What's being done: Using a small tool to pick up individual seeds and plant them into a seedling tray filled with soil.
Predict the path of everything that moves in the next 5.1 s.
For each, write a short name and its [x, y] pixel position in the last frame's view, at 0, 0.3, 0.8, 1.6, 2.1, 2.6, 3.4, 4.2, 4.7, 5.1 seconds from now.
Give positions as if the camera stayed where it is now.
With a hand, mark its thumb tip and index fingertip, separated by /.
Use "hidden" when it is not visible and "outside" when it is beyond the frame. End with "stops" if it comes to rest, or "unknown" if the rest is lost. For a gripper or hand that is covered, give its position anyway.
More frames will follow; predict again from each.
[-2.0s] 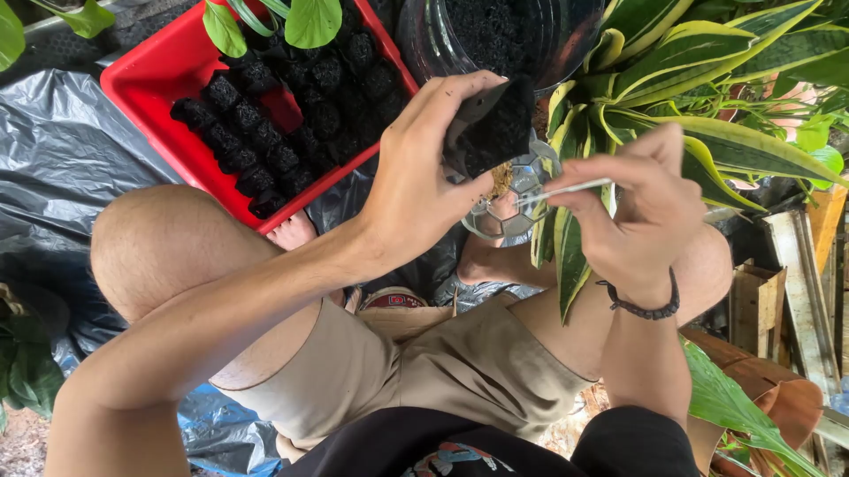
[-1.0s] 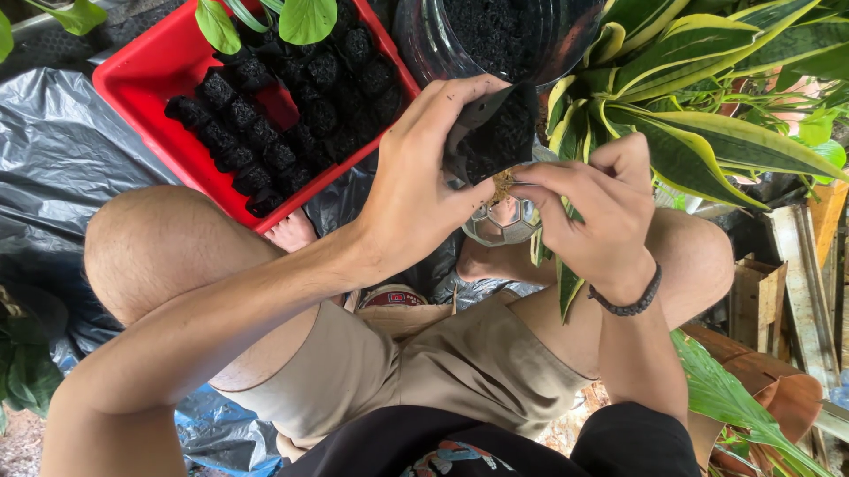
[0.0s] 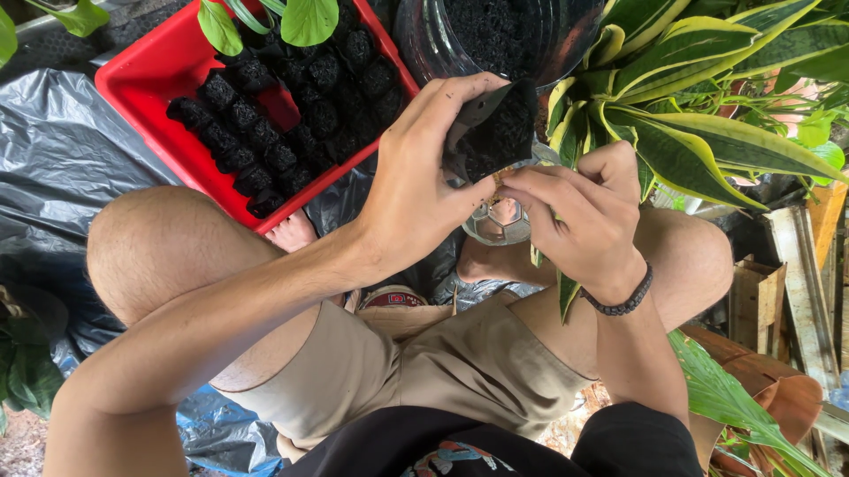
right hand: [524, 181]/[509, 181] [524, 175]/[515, 176] [518, 172]/[515, 173] [525, 179]/[511, 180] [526, 175]/[526, 170] [534, 179]/[517, 181] [541, 177]/[522, 185] stops

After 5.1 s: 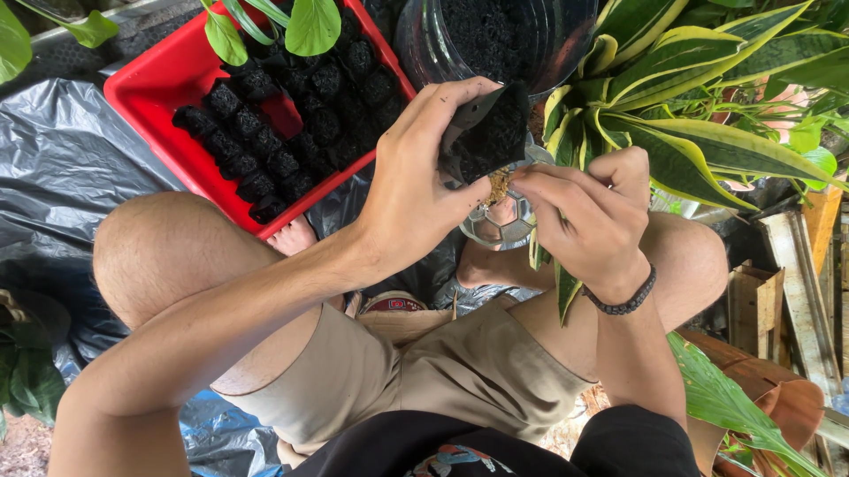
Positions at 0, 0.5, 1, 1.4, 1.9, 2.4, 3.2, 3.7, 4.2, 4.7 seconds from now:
small black seedling bag of soil: [486, 134] [487, 134] [486, 133] [486, 133] [484, 133] [490, 143] [510, 181] [510, 185] [504, 172] [473, 114]
small clear glass of seeds: [499, 207] [501, 207] [501, 207] [500, 207] [498, 207] [506, 206] [515, 242] [515, 243] [522, 228] [524, 186]
metal tweezers: hidden hidden hidden hidden [516, 183] [549, 193] [529, 191] [526, 190] [651, 187] [615, 183]
left hand: [485, 184]/[492, 86] [494, 182]/[493, 87] [490, 183]/[493, 86] [490, 181]/[492, 87] [489, 184]/[490, 86] [486, 191]/[496, 100] [494, 232]/[523, 142] [495, 232]/[523, 145] [495, 215]/[515, 130] [476, 159]/[482, 69]
right hand: [536, 176]/[517, 183] [530, 177]/[513, 181] [536, 175]/[516, 182] [536, 175]/[517, 182] [536, 174]/[519, 182] [563, 191]/[575, 192] [549, 193]/[549, 204] [553, 195]/[539, 200] [648, 183]/[696, 160] [615, 165]/[618, 116]

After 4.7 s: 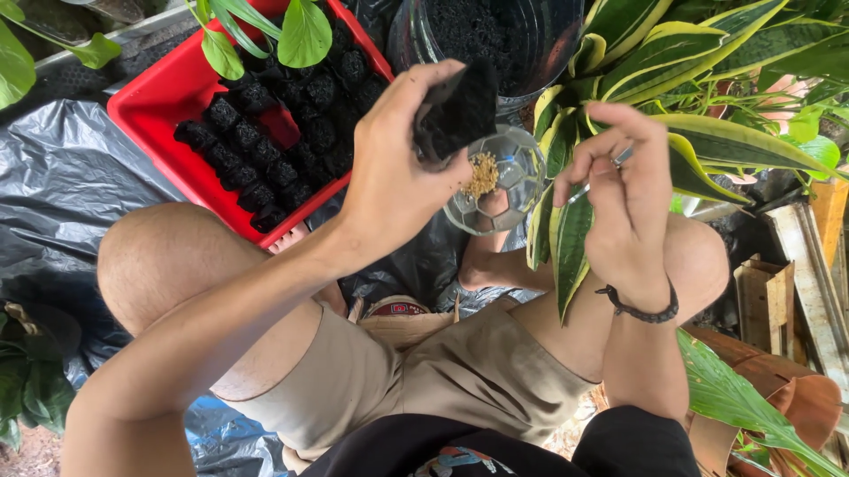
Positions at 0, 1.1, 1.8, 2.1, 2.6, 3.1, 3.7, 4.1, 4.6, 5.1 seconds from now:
small black seedling bag of soil: [455, 114] [374, 60] [386, 103] [372, 77] [425, 122] [459, 160] [476, 176] [471, 191] stops
small clear glass of seeds: [494, 180] [439, 151] [408, 182] [410, 186] [410, 186] [410, 186] hidden hidden hidden hidden
metal tweezers: [600, 176] hidden hidden hidden [569, 112] [540, 172] [528, 193] [515, 201] [527, 180] [515, 203]
left hand: [462, 158]/[460, 69] [407, 98]/[367, 15] [393, 132]/[385, 42] [394, 115]/[375, 19] [427, 161]/[433, 77] [455, 188]/[473, 119] [469, 213]/[480, 138] [473, 226]/[491, 145] [478, 221]/[500, 143] [459, 230]/[494, 153]
right hand: [600, 159]/[598, 109] [428, 172]/[469, 107] [401, 202]/[428, 154] [427, 153]/[440, 141] [544, 127]/[548, 95] [558, 179]/[571, 173] [532, 207]/[564, 192] [519, 208]/[542, 203] [538, 192]/[565, 196] [520, 217]/[544, 215]

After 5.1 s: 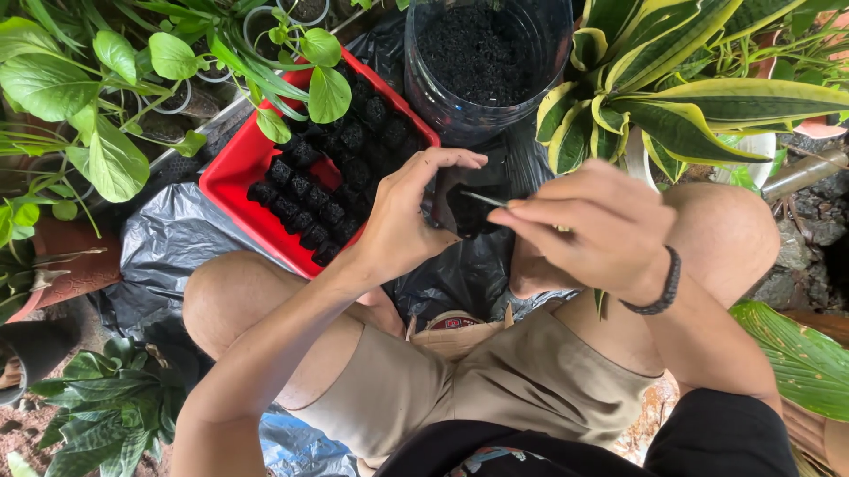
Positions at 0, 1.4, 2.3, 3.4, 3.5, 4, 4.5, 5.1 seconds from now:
small black seedling bag of soil: [470, 199] [460, 199] [452, 204] [464, 202] [465, 202] [466, 200] [468, 206] [461, 197]
left hand: [464, 234]/[472, 163] [480, 240]/[470, 149] [477, 222]/[476, 155] [475, 234]/[474, 168] [482, 237]/[478, 164] [470, 234]/[477, 158] [477, 237]/[480, 170] [466, 219]/[469, 162]
right hand: [501, 212]/[515, 206] [520, 197]/[537, 191] [512, 211]/[530, 205] [511, 213]/[529, 205] [512, 218]/[528, 207] [519, 209]/[539, 204] [501, 212]/[517, 210] [512, 220]/[527, 210]

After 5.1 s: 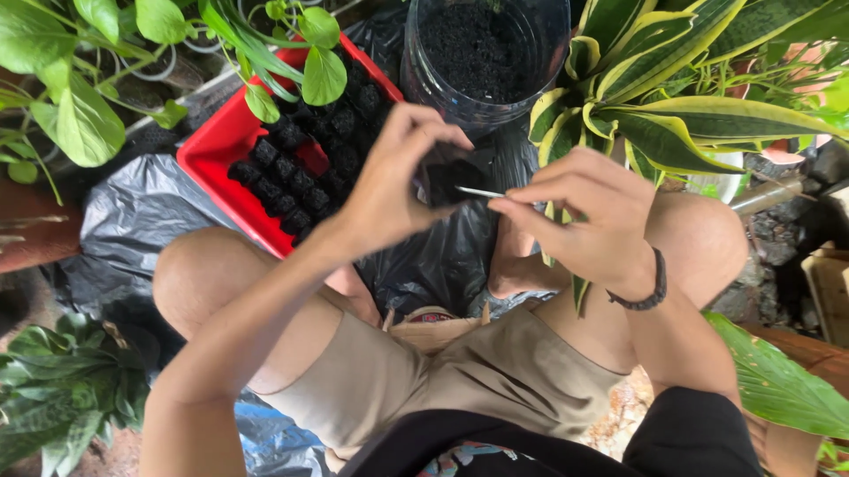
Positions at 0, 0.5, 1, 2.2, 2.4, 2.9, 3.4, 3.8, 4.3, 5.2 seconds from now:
small black seedling bag of soil: [451, 179] [317, 104] [286, 129] [274, 151] hidden hidden hidden hidden hidden hidden
metal tweezers: [488, 193] [518, 171] [511, 159] [520, 142] [518, 140] [521, 134] [524, 134] [525, 142] hidden hidden
small black seedling bag of soil: hidden hidden hidden hidden hidden [325, 183] [318, 181] [317, 172] [319, 148] [496, 167]
left hand: [453, 202]/[462, 143] [329, 134]/[307, 74] [311, 143]/[287, 117] [299, 170]/[295, 136] [306, 162]/[289, 134] [326, 179]/[320, 178] [306, 173]/[302, 173] [299, 175]/[302, 168] [295, 137]/[302, 139] [482, 132]/[472, 130]
right hand: [500, 203]/[516, 193] [540, 179]/[566, 178] [533, 165]/[555, 165] [531, 150]/[552, 151] [528, 148]/[551, 146] [532, 144]/[554, 148] [533, 144]/[556, 144] [531, 148]/[553, 145] [545, 159]/[557, 135] [505, 207]/[525, 140]

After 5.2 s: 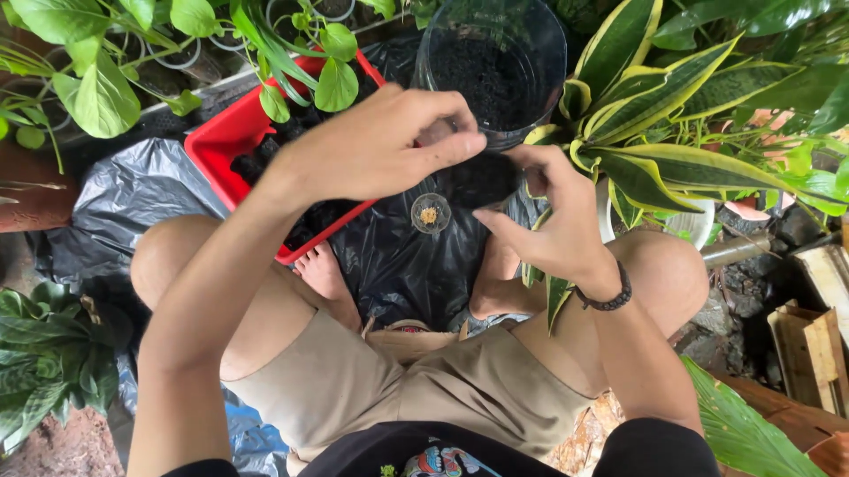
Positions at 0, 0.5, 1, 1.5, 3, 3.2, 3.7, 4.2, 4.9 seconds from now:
metal tweezers: hidden hidden [536, 177] [480, 189] [478, 198] [490, 185] [487, 190] [479, 204] [513, 187]
small black seedling bag of soil: [480, 179] [444, 146] [457, 183] [458, 180] [463, 193] stops
left hand: [470, 144]/[462, 143] [451, 189]/[450, 118] [452, 210]/[460, 145] [448, 205]/[463, 138] [441, 206]/[463, 149] [441, 205]/[463, 147] [442, 208]/[465, 153] [442, 209]/[464, 155] [435, 215]/[461, 148]
right hand: [486, 218]/[508, 160] [471, 196]/[504, 120] [570, 184]/[542, 161] [490, 191]/[475, 175] [498, 196]/[492, 193] [507, 187]/[502, 182] [504, 189]/[500, 187] [502, 204]/[496, 204] [524, 189]/[526, 185]

